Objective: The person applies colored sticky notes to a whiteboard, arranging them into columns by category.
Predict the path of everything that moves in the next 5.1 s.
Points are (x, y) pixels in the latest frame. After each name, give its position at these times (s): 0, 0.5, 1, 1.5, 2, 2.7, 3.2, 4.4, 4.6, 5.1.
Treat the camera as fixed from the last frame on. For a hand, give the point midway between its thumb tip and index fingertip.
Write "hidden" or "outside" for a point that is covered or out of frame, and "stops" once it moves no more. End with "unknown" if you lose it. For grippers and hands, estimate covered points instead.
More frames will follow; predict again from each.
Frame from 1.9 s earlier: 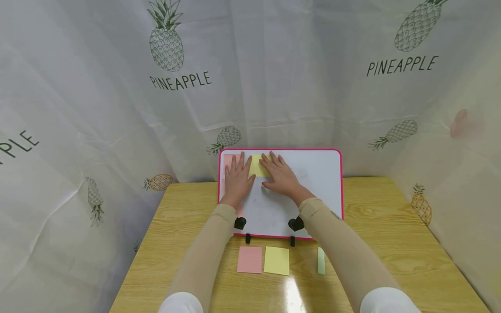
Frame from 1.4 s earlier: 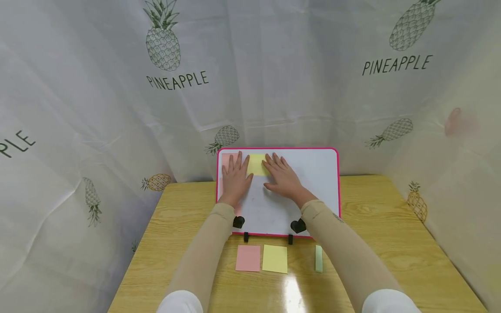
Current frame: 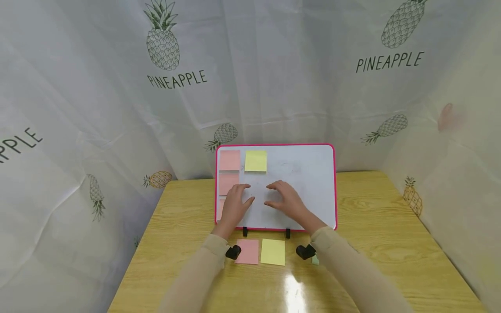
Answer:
left hand: (253, 194) (258, 221) (265, 245) (266, 262) stops
right hand: (267, 198) (270, 224) (275, 246) (273, 260) (272, 263) (272, 262) (272, 262) (283, 255) (283, 255) (286, 252)

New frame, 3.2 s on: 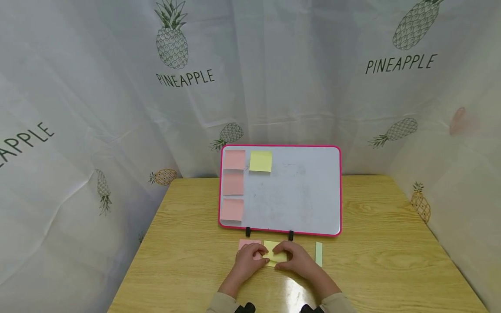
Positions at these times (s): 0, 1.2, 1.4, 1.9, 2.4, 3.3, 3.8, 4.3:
yellow sticky note: (273, 250) (275, 246) (275, 247) (276, 246) (276, 242) (278, 238) stops
right hand: (275, 264) (286, 257) (286, 256) (289, 253) (291, 250) (294, 247) stops

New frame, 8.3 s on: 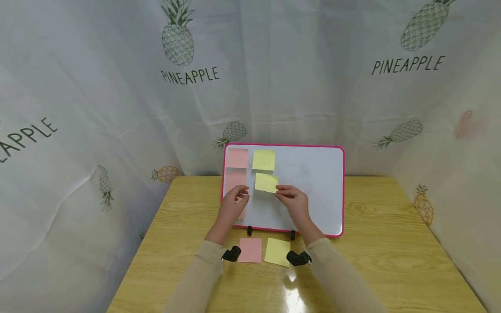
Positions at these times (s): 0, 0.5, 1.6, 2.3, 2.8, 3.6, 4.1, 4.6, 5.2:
left hand: (249, 194) (249, 183) (256, 183) (256, 183) (256, 183) (257, 184) (257, 188) (261, 201) (264, 224)
right hand: (277, 195) (272, 192) (270, 195) (262, 189) (263, 190) (272, 189) (274, 192) (274, 207) (277, 234)

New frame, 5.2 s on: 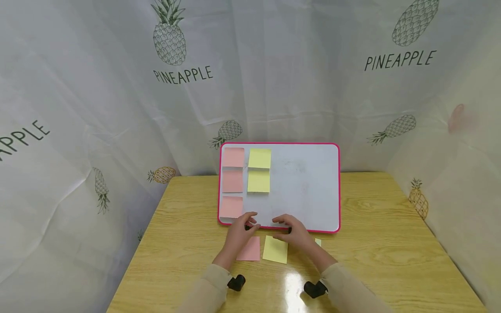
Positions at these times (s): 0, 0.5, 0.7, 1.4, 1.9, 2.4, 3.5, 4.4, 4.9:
yellow sticky note pad: (275, 250) (275, 250) (273, 249) (272, 252) (272, 252) (273, 258) stops
left hand: (260, 222) (264, 243) (265, 248) (266, 255) stops
right hand: (274, 231) (274, 249) (273, 255) (272, 262) (273, 260) (276, 257) (284, 254) (289, 248) (290, 248)

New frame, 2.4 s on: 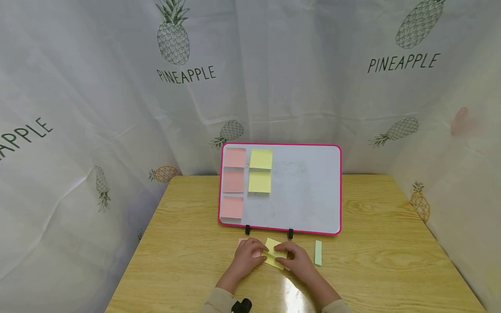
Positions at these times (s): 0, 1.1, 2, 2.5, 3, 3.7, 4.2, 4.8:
yellow sticky note: (274, 248) (274, 249) (276, 245) (277, 244) (277, 241) (280, 236) (278, 237) (280, 234)
right hand: (277, 259) (285, 255) (289, 249) (290, 249) (292, 247) (294, 241) (293, 241) (296, 238)

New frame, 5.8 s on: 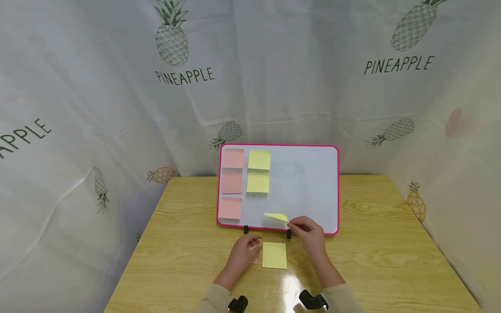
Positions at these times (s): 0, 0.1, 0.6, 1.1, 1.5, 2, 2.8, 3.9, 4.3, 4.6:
yellow sticky note: (276, 217) (274, 215) (263, 209) (257, 205) stops
left hand: (263, 246) (260, 242) (246, 219) (245, 210) (250, 207) stops
right hand: (291, 227) (288, 226) (273, 222) (267, 220) (266, 221) (265, 223) (259, 216) unknown

